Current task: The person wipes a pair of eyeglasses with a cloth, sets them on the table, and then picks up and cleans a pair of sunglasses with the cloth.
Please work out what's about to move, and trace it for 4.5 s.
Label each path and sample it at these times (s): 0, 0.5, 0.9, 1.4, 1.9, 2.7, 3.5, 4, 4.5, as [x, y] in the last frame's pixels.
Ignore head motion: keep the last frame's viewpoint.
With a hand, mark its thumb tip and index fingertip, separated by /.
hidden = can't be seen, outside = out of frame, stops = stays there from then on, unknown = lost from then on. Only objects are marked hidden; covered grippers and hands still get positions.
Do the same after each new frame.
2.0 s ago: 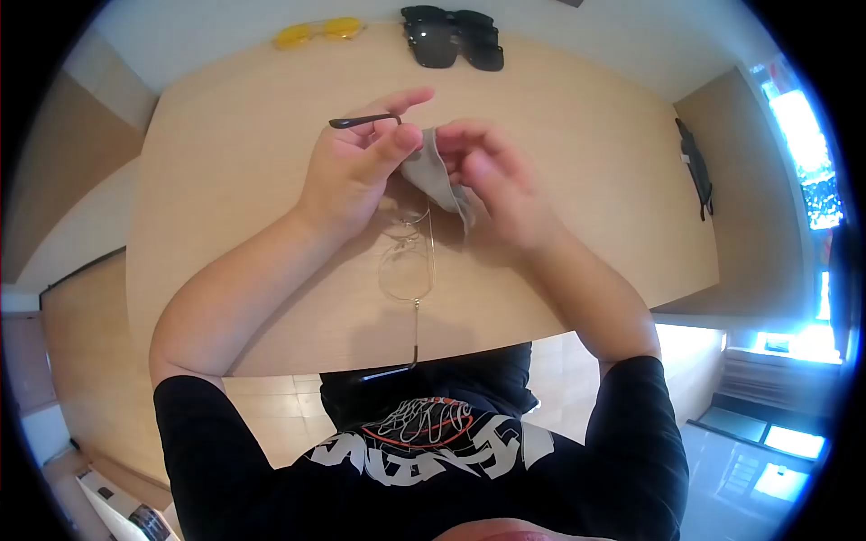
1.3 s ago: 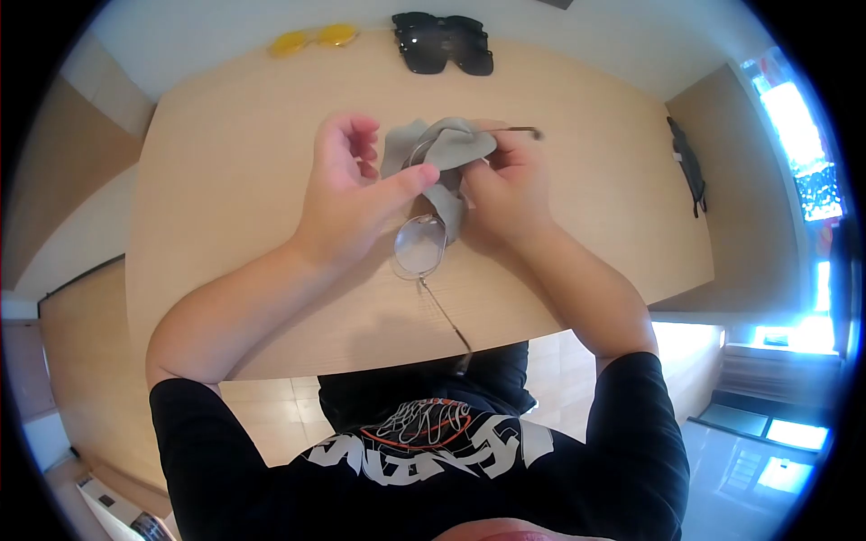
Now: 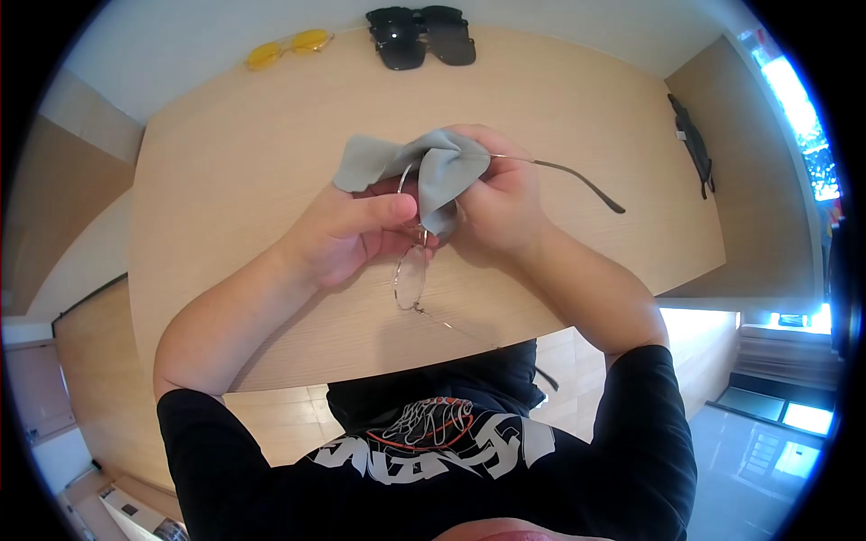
clear wire-frame eyeglasses: [413, 233] [410, 227] [405, 228] [412, 231] [410, 231] [392, 217] [412, 253] stops
gray cleaning cloth: [426, 169] [463, 135] [512, 117] [479, 139] [513, 115] [504, 186] [445, 231] stops
left hand: [411, 195]/[437, 174] [393, 179]/[422, 180] [384, 177]/[423, 183] [393, 180]/[426, 184] [386, 177]/[419, 187] [357, 156]/[418, 171] [400, 208]/[435, 207] [415, 228]/[432, 209] [398, 213]/[432, 202]
right hand: [440, 168]/[424, 142] [493, 131]/[482, 115] [546, 129]/[552, 99] [497, 140]/[500, 120] [535, 121]/[558, 93] [489, 132]/[488, 125] [418, 219]/[423, 179] [417, 187]/[417, 175] [419, 198]/[418, 160]

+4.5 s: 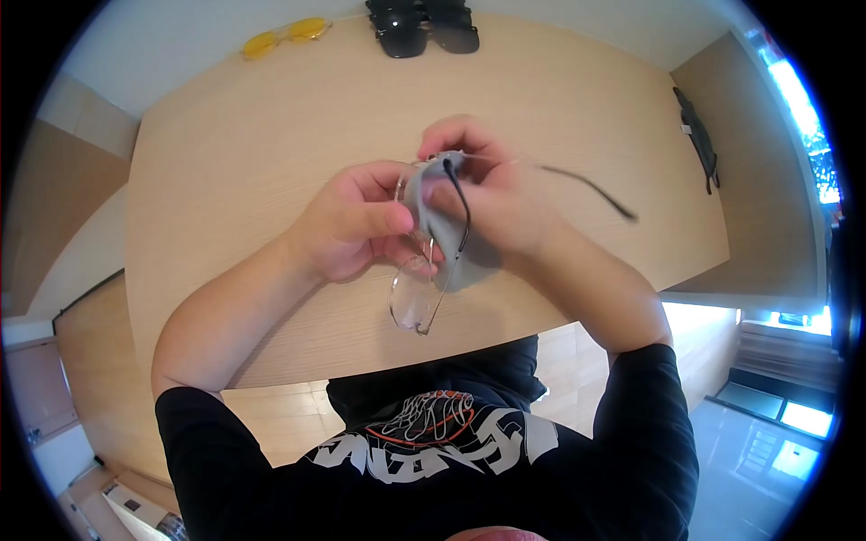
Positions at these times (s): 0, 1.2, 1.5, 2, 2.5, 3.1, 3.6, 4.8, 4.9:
clear wire-frame eyeglasses: [418, 246] [429, 258] [430, 262] [425, 263] [428, 264] [425, 276] [425, 265] [407, 224] [404, 223]
gray cleaning cloth: [444, 223] [443, 224] [442, 223] [440, 221] [436, 224] [438, 234] [434, 228] [436, 194] [442, 195]
left hand: [403, 204]/[438, 191] [405, 225]/[444, 192] [407, 229]/[444, 193] [404, 230]/[441, 206] [403, 241]/[447, 202] [396, 253]/[446, 213] [404, 248]/[442, 199] [367, 223]/[419, 160] [371, 220]/[418, 151]
right hand: [424, 188]/[423, 147] [423, 219]/[412, 153] [424, 238]/[409, 162] [421, 239]/[412, 153] [414, 243]/[409, 166] [437, 255]/[422, 191] [421, 231]/[410, 189] [427, 204]/[431, 135] [430, 207]/[427, 148]

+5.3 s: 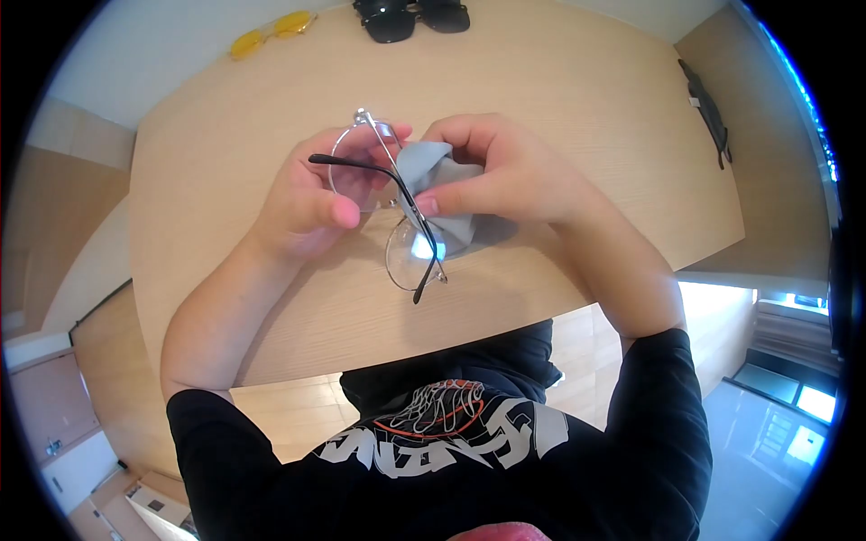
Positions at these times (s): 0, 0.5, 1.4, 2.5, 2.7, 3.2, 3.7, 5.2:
clear wire-frame eyeglasses: [390, 206] [384, 179] [344, 184] [380, 152] [379, 153] [381, 150] [373, 160] [378, 114]
gray cleaning cloth: [437, 185] [425, 169] [439, 258] [463, 202] [465, 203] [460, 214] [453, 225] [468, 117]
left hand: [347, 219]/[398, 136] [339, 190]/[374, 102] [260, 177]/[348, 92] [337, 146]/[366, 98] [336, 144]/[369, 97] [361, 148]/[368, 105] [350, 143]/[364, 132] [300, 94]/[295, 96]
right hand: [421, 211]/[410, 171] [424, 178]/[442, 151] [424, 239]/[420, 239] [443, 165]/[450, 165] [438, 163]/[437, 155] [428, 178]/[432, 167] [417, 195]/[424, 183] [481, 71]/[488, 48]

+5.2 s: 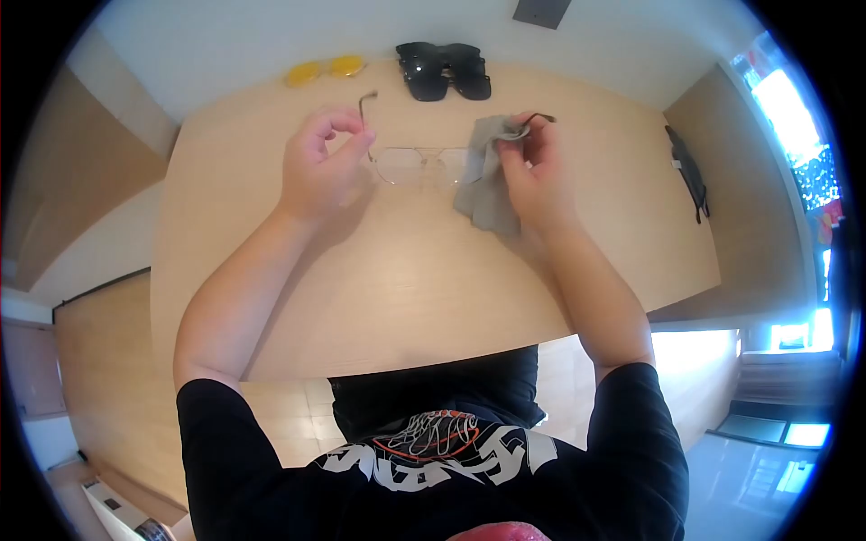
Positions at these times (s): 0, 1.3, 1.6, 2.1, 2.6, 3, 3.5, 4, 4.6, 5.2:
clear wire-frame eyeglasses: [425, 164] [436, 223] [426, 213] [437, 225] [442, 235] [453, 242] [452, 238] [451, 232] [436, 221] [432, 240]
gray cleaning cloth: [490, 176] [482, 195] [474, 206] [466, 223] [462, 226] [468, 216] [472, 194] [472, 189] [467, 209] [461, 191]
left hand: [368, 135]/[364, 136] [429, 215]/[427, 226] [415, 201]/[415, 210] [427, 216]/[426, 227] [433, 226]/[428, 238] [444, 224]/[437, 233] [447, 222]/[438, 232] [440, 216]/[438, 223] [429, 208]/[429, 221] [431, 229]/[423, 231]
right hand: [503, 141]/[510, 123] [494, 164]/[505, 127] [483, 172]/[492, 167] [455, 190]/[474, 168] [440, 214]/[458, 184] [451, 190]/[466, 171] [445, 188]/[462, 176] [457, 182]/[467, 164] [470, 167]/[509, 162] [468, 189]/[469, 179]

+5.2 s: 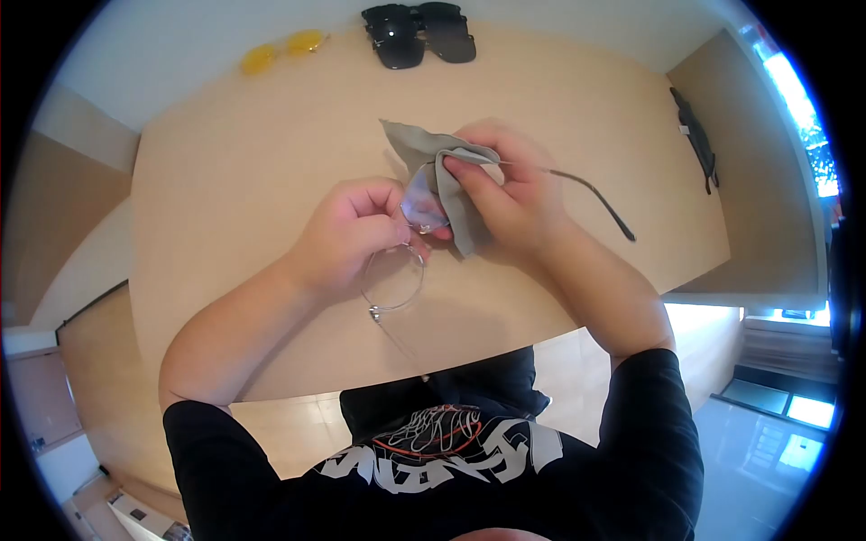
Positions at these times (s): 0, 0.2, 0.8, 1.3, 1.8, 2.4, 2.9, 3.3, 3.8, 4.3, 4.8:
clear wire-frame eyeglasses: [411, 237] [406, 243] [426, 285] [414, 258] [402, 255] [388, 247] [379, 220] [376, 209] [391, 211] [350, 148] [269, 109]
gray cleaning cloth: [444, 173] [440, 173] [431, 181] [447, 140] [491, 118] [546, 171] [281, 152] stops
left hand: [409, 224]/[400, 227] [393, 220]/[411, 215] [411, 262]/[444, 222] [396, 209]/[426, 192] [367, 200]/[413, 184] [337, 186]/[398, 174] [324, 168]/[386, 149] [307, 153]/[378, 140] [348, 170]/[390, 146] [307, 123]/[332, 129] [202, 134]/[240, 130]
right hand: [453, 170]/[453, 156] [459, 174]/[455, 159] [468, 175]/[458, 160] [496, 119]/[473, 119] [554, 102]/[528, 86] [616, 128]/[591, 115] [508, 130]/[499, 87] [479, 238]/[444, 216] [420, 233]/[454, 199] [425, 178]/[423, 160] [313, 93]/[318, 96]

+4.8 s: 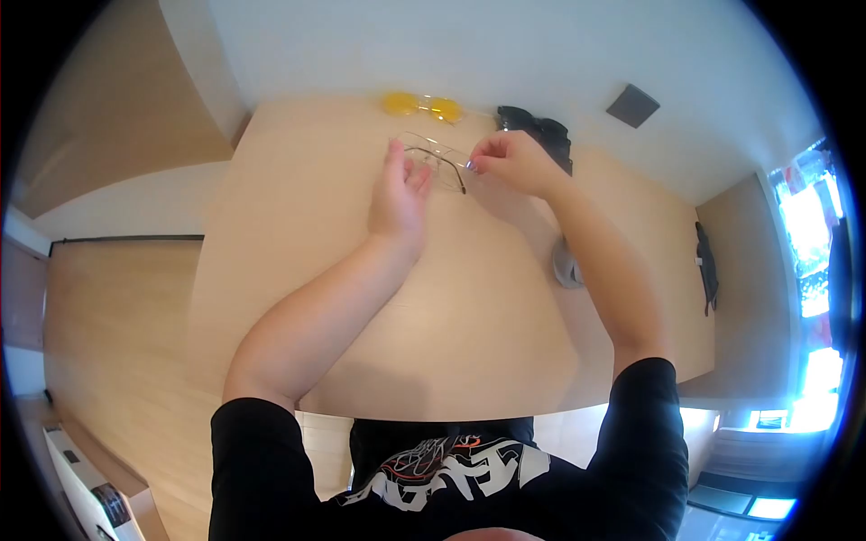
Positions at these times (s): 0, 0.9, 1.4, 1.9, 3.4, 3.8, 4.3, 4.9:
clear wire-frame eyeglasses: [436, 156] [407, 147] [399, 138] [403, 135] [407, 146] stops
black sunglasses: [544, 149] [544, 149] [544, 149] [544, 149] [544, 149] [544, 149] [523, 184] [526, 209]
left hand: [388, 146]/[396, 157] [499, 298]/[493, 217] [499, 297]/[489, 210] [498, 296]/[490, 214] [494, 302]/[495, 245] [492, 303]/[493, 249] [495, 301]/[496, 268] [501, 293]/[502, 268]
right hand: [478, 163]/[477, 166] [415, 166]/[415, 155] [400, 164]/[403, 138] [426, 147]/[433, 126] [414, 167]/[423, 158] [402, 177]/[407, 164] [532, 183]/[527, 166] [538, 214]/[542, 197]

